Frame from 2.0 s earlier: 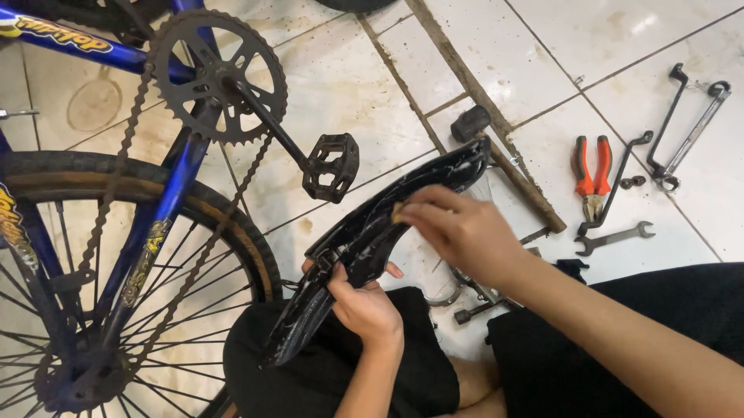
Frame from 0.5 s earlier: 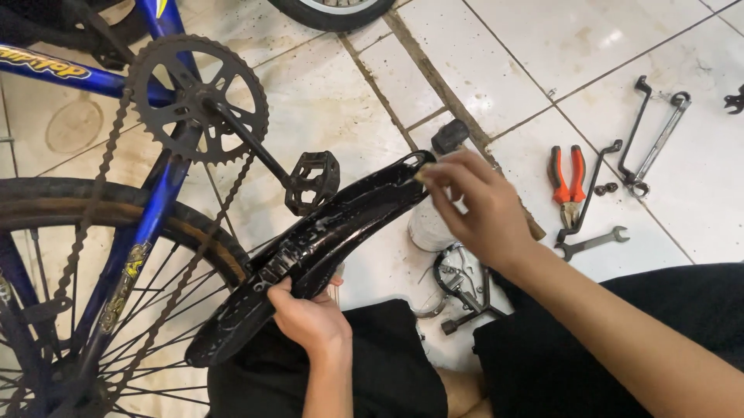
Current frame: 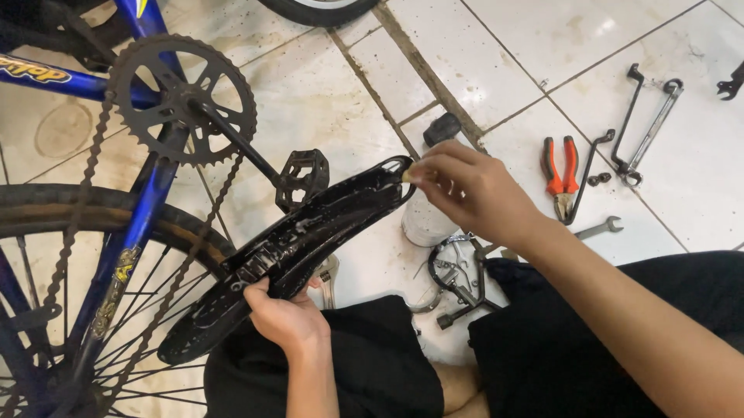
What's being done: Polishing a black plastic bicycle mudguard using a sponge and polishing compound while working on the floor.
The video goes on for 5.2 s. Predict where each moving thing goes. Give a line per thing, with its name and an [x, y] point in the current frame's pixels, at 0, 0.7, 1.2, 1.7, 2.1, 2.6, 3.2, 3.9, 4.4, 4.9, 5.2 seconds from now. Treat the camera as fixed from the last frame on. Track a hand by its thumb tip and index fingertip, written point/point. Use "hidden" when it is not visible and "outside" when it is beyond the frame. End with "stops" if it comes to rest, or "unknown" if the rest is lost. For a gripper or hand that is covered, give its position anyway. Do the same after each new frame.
black plastic mudguard: [291, 250] [291, 249] [311, 244] [310, 245] [308, 246] [297, 244] [290, 249] [294, 245] [303, 239] [323, 234] [355, 233]
small yellow sponge: [408, 175] [407, 174] [395, 187] [397, 187] [395, 186] [414, 173] [407, 187] [398, 190] [401, 183] [382, 190] [363, 207]
left hand: [262, 284]/[272, 266] [267, 263]/[289, 267] [282, 258]/[300, 259] [283, 260]/[299, 261] [284, 261]/[297, 260] [276, 269]/[277, 265] [272, 270]/[269, 266] [277, 269]/[278, 270] [284, 266]/[286, 262] [308, 265]/[317, 264] [331, 272]/[350, 264]
right hand: [416, 184]/[412, 180] [413, 176]/[409, 173] [404, 187]/[402, 186] [403, 185]/[403, 180] [399, 188]/[399, 184] [416, 176]/[418, 169] [413, 187]/[408, 183] [408, 190]/[404, 188] [407, 182]/[402, 178] [387, 190]/[384, 190] [365, 207]/[369, 210]

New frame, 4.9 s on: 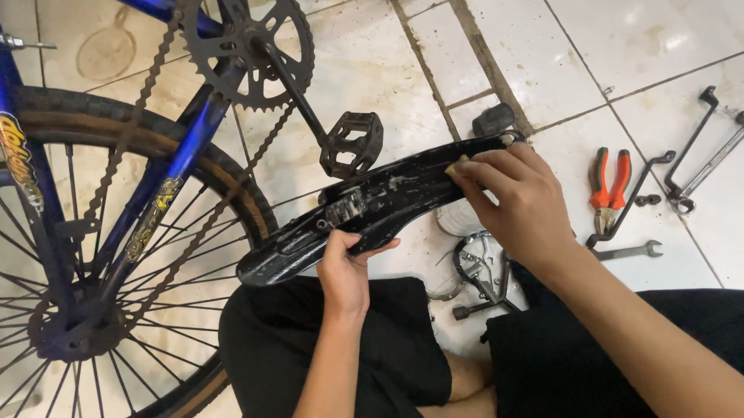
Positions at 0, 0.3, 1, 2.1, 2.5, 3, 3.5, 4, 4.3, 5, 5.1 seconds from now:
black plastic mudguard: [377, 206] [404, 211] [429, 223] [427, 228] [427, 231] [428, 237] [426, 236] [424, 236] [422, 238] [408, 234] [405, 234]
small yellow sponge: [456, 168] [434, 182] [412, 208] [406, 216] [405, 223] [398, 234] [403, 242] [408, 211] [405, 215] [420, 215] [417, 217]
left hand: [357, 235]/[366, 234] [373, 246]/[393, 240] [409, 237]/[412, 242] [341, 234]/[389, 199] [342, 228]/[365, 198] [361, 226]/[365, 209] [358, 232]/[358, 211] [346, 236]/[364, 195] [335, 267]/[384, 210] [299, 246]/[360, 202] [300, 248]/[361, 201]
right hand: [460, 169]/[459, 169] [437, 184]/[441, 187] [419, 213]/[421, 211] [413, 224]/[406, 226] [421, 226]/[413, 228] [412, 240]/[401, 243] [417, 249]/[409, 250] [417, 221]/[415, 217] [417, 224]/[411, 222] [433, 231]/[427, 222] [431, 231]/[429, 225]

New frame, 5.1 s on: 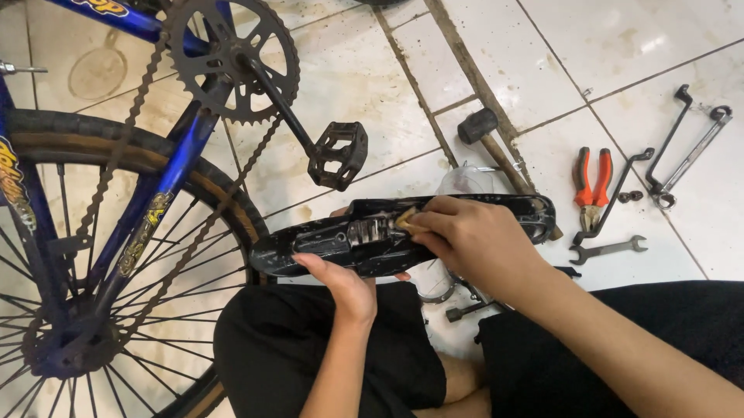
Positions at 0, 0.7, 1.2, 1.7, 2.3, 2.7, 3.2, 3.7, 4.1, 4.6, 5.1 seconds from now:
black plastic mudguard: [395, 236] [364, 227] [352, 221] [324, 228] [313, 225] [330, 243] [369, 250] [387, 254] [390, 249] [394, 252] [388, 248]
small yellow sponge: [406, 218] [430, 213] [429, 219] [399, 228] [389, 271] [382, 260] [397, 249] [416, 244] [422, 243] [424, 245] [411, 253]
left hand: [292, 252]/[352, 205] [259, 251]/[310, 199] [260, 232]/[305, 211] [329, 219]/[282, 225] [306, 214]/[269, 220] [311, 253]/[308, 194] [333, 242]/[390, 180] [355, 246]/[422, 195] [377, 255]/[416, 190] [376, 252]/[421, 194] [355, 237]/[407, 188]
right hand: [420, 232]/[417, 227] [444, 217]/[443, 217] [447, 226]/[446, 219] [408, 232]/[406, 226] [403, 269]/[399, 270] [399, 260]/[394, 262] [413, 254]/[409, 257] [436, 247]/[426, 246] [449, 257]/[439, 249] [449, 260]/[436, 251] [431, 267]/[423, 253]

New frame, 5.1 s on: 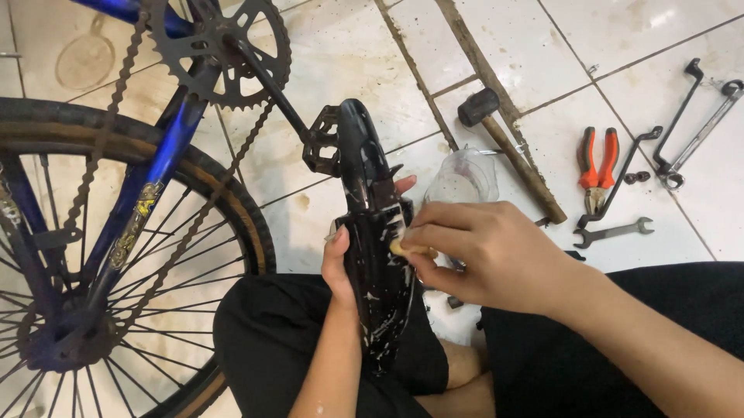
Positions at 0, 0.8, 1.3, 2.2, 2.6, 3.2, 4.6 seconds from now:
black plastic mudguard: [377, 242] [395, 253] [399, 258] [403, 249] [387, 249] [408, 229] [379, 206]
small yellow sponge: [399, 246] [403, 249] [411, 257] [421, 276] [443, 174] [458, 165] [397, 199]
left hand: [341, 231]/[395, 179] [361, 230]/[422, 186] [367, 226]/[432, 209] [350, 210]/[394, 206] [338, 207]/[419, 178] [361, 181]/[446, 167] [281, 360]/[242, 332]
right hand: [420, 260]/[411, 245] [420, 256]/[414, 246] [431, 260]/[423, 258] [434, 286]/[444, 283] [458, 183]/[461, 185] [469, 164]/[462, 158] [384, 252]/[402, 201]

